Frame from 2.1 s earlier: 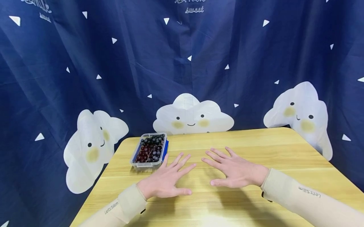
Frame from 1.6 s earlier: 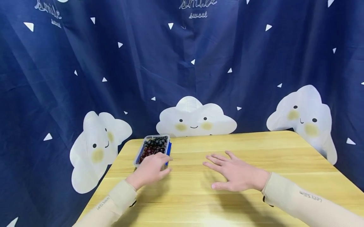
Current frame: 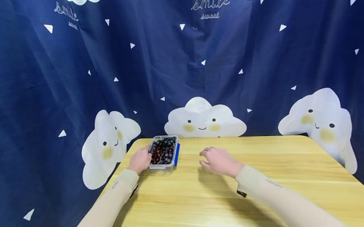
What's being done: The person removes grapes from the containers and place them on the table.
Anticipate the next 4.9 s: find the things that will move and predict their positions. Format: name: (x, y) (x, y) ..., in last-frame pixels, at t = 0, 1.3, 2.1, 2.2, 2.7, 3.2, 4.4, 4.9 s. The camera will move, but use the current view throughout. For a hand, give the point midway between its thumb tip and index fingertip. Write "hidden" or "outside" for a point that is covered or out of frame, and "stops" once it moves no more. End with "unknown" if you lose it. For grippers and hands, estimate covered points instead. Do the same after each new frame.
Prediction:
clear plastic grape container with blue clips: (164, 154) (167, 155) (176, 161) (177, 161) (184, 165) (187, 168) (190, 171) (189, 171)
bunch of black grapes: (166, 143) (170, 144) (177, 148) (179, 148) (185, 152) (187, 154) (191, 157) (190, 157)
left hand: (148, 149) (153, 151) (161, 157) (162, 157) (168, 161) (171, 163) (174, 165) (174, 161)
right hand: (200, 160) (178, 160) (189, 167) (190, 167) (197, 171) (201, 173) (202, 169) (202, 169)

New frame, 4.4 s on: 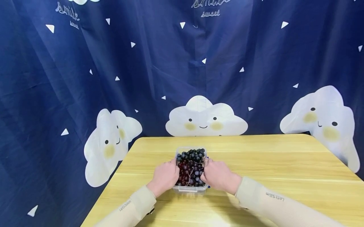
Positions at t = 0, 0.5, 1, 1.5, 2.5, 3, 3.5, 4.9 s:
right hand: (203, 168) (202, 168) (202, 168) (202, 167) (190, 154) (191, 157) (191, 157) (192, 160)

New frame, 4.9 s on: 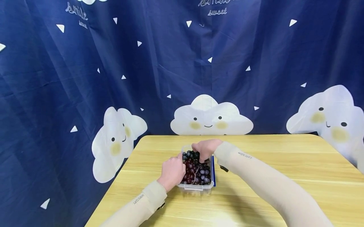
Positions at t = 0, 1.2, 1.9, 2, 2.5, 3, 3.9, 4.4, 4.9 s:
bunch of black grapes: (195, 156) (196, 153) (201, 153) (201, 153) (208, 152) (216, 151) (230, 163) (235, 172) (231, 172)
right hand: (197, 158) (199, 153) (204, 151) (205, 151) (211, 149) (221, 148) (236, 159) (240, 169) (237, 167)

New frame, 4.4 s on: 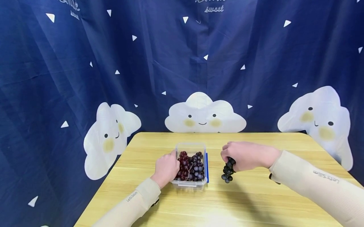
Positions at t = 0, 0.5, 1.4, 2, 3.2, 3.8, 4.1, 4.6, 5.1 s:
bunch of black grapes: (229, 169) (225, 169) (220, 165) (220, 164) (221, 162) stops
right hand: (234, 165) (231, 164) (221, 158) (218, 156) (214, 153) (215, 154) (222, 149) (225, 150) (221, 151)

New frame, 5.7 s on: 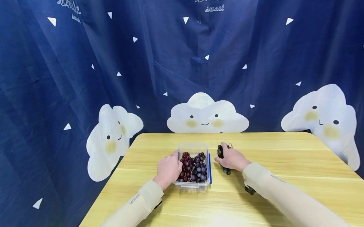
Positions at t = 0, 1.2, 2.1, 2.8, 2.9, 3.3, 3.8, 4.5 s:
bunch of black grapes: (224, 158) (223, 150) (217, 155) (220, 159) stops

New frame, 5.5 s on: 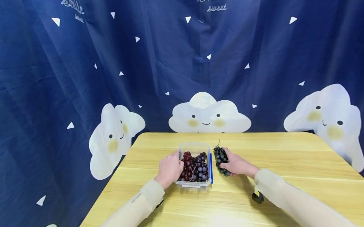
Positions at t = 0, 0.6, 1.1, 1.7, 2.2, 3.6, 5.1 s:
right hand: (221, 156) (222, 152) (210, 154) (197, 157) (195, 160) (197, 161) (199, 164)

